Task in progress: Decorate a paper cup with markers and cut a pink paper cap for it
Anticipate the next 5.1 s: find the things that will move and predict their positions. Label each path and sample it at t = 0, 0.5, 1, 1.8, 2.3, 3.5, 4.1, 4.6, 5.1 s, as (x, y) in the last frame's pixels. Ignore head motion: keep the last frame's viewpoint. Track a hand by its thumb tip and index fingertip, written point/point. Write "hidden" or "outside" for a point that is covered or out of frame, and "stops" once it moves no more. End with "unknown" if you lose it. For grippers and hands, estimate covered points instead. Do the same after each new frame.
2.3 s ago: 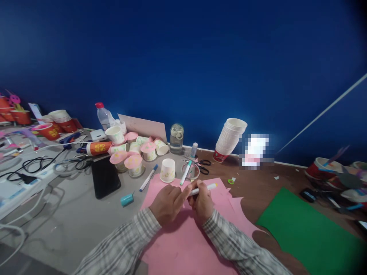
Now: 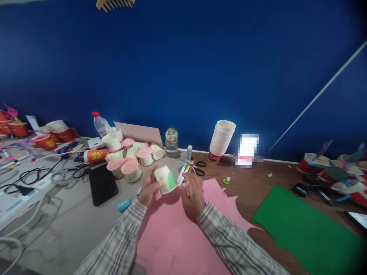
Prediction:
left hand: (161, 184)/(157, 165) (162, 183)/(158, 165) (165, 188)/(166, 167) (165, 186)/(158, 166) (161, 184)/(152, 163) (160, 179)/(162, 174) (173, 191)/(170, 193) (176, 193)/(171, 197) (175, 190)/(173, 192)
right hand: (181, 186)/(181, 175) (179, 189)/(178, 177) (185, 185)/(180, 178) (190, 181)/(189, 169) (193, 177)/(191, 174) (182, 200)/(183, 187) (193, 173)/(191, 170) (200, 169)/(196, 166) (202, 169)/(198, 160)

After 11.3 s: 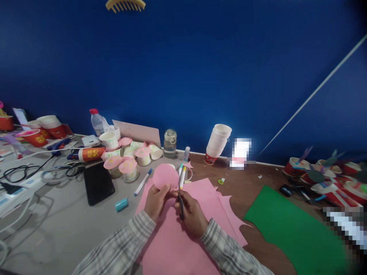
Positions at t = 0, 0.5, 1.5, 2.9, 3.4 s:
pink paper circle: (166, 176) (165, 177) (166, 177) (167, 178) (174, 185)
black-handled scissors: (181, 197) (181, 197) (181, 197) (182, 195) (197, 189)
right hand: (176, 204)/(173, 195) (176, 203)/(174, 195) (175, 203)/(174, 195) (175, 200)/(175, 194) (191, 191)/(192, 181)

